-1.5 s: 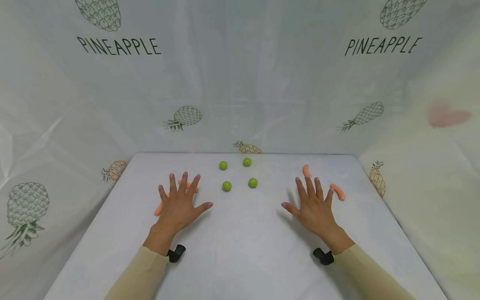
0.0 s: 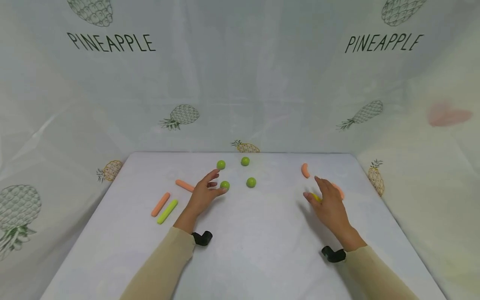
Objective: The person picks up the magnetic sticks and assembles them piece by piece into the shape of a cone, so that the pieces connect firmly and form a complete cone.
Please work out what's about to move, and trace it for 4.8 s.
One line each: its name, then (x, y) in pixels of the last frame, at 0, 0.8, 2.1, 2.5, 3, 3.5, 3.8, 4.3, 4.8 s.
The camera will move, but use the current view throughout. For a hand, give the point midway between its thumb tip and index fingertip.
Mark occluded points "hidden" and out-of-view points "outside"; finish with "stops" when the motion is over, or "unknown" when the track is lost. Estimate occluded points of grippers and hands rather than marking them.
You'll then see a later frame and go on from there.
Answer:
green magnetic ball: (225, 185) (225, 185) (233, 195) (245, 202) (255, 206) (256, 206) stops
yellow curved magnetic stick: (316, 197) (313, 196) (301, 198) (281, 202) (268, 206) (265, 211) (262, 220) (253, 223) (251, 221)
left hand: (223, 180) (228, 185) (235, 198) (248, 205) (258, 208) stops
right hand: (314, 188) (321, 196) (305, 201) (284, 205) (269, 209) (268, 215) (267, 217) (261, 222) (260, 222)

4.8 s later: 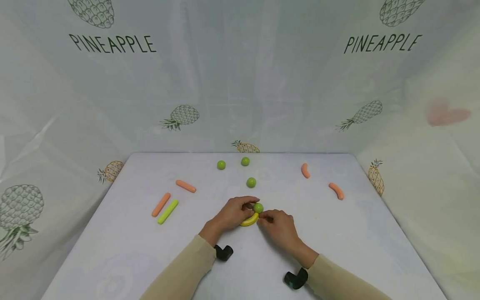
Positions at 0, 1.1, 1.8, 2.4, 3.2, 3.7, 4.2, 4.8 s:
pink curved magnetic stick: (337, 190) (337, 190) (337, 190) (336, 188) (328, 188) (328, 187) (323, 186) (306, 189)
left hand: (258, 208) (254, 222) (251, 223) stops
right hand: (260, 222) (269, 217) (305, 195) (340, 188) (331, 189) (333, 191) (327, 186) (310, 187)

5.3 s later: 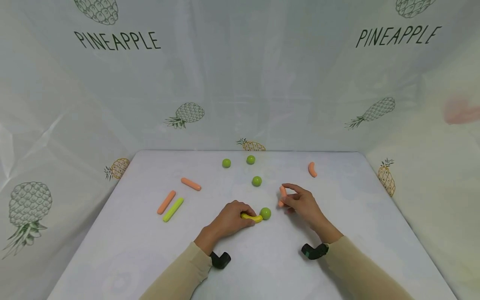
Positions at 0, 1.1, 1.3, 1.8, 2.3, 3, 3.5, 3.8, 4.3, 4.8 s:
yellow curved magnetic stick: (253, 217) (256, 221) (256, 220) (259, 221) (262, 222) stops
pink curved magnetic stick: (283, 195) (272, 199) stops
green magnetic ball: (257, 181) (257, 181) (257, 181) (257, 181) (257, 181) (257, 181) (257, 181) (257, 181) (252, 182) (254, 194)
left hand: (256, 223) (260, 226) (260, 226) (263, 226) (267, 228) (257, 208) (257, 180) (259, 181) (256, 184) (257, 195)
right hand: (286, 193) (273, 200) (273, 200) (272, 201) (273, 215) stops

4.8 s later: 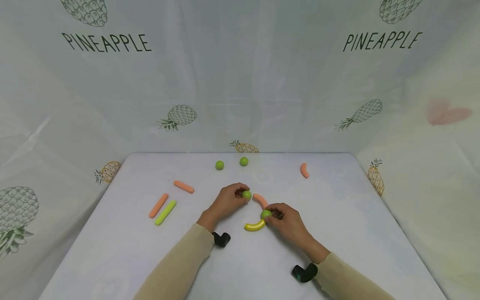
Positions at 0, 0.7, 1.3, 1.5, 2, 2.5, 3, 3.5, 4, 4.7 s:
green magnetic ball: (266, 215) (266, 215) (266, 215) (266, 215) (265, 215) (265, 216) (263, 216) (257, 218) (246, 218) (231, 212)
yellow curved magnetic stick: (256, 227) (256, 227) (256, 227) (256, 227) (256, 227) (256, 227) (250, 224) (243, 221) (233, 214) (226, 196)
pink curved magnetic stick: (261, 200) (261, 200) (261, 200) (261, 200) (261, 200) (261, 200) (261, 201) (261, 203) (258, 206) (247, 212)
green magnetic ball: (247, 195) (248, 196) (249, 196) (249, 196) (249, 196) (248, 196) (250, 194) (253, 193) (254, 195) (255, 201)
left hand: (250, 197) (252, 198) (251, 198) (252, 198) (252, 197) (250, 198) (252, 227) (241, 223) (242, 216) (234, 214)
right hand: (267, 217) (267, 217) (267, 218) (267, 218) (266, 218) (266, 218) (264, 218) (260, 221) (253, 223) (269, 216)

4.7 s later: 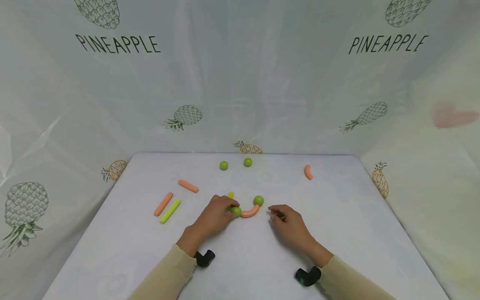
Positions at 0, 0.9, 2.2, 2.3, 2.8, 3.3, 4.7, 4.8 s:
green magnetic ball: (259, 201) (258, 202) (254, 209) stops
pink curved magnetic stick: (307, 172) (307, 172) (307, 171) (307, 171) (300, 175) (299, 179) (277, 192) (274, 194)
left hand: (238, 213) (255, 215) (248, 217) (248, 217) (248, 217) (248, 217) (253, 219) (254, 219)
right hand: (273, 216) (286, 206) (314, 173) (314, 172) (308, 177) (304, 175) (280, 188) (276, 190)

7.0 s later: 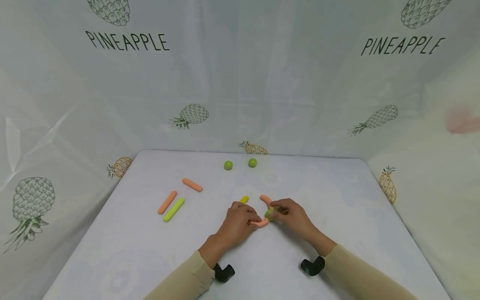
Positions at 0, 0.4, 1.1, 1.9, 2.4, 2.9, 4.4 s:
green magnetic ball: (228, 165) (228, 165) (228, 165) (228, 165) (230, 165) (236, 169) (256, 196)
left hand: (262, 226) (261, 225) (241, 186) (228, 161) (229, 164) (238, 170) (258, 198)

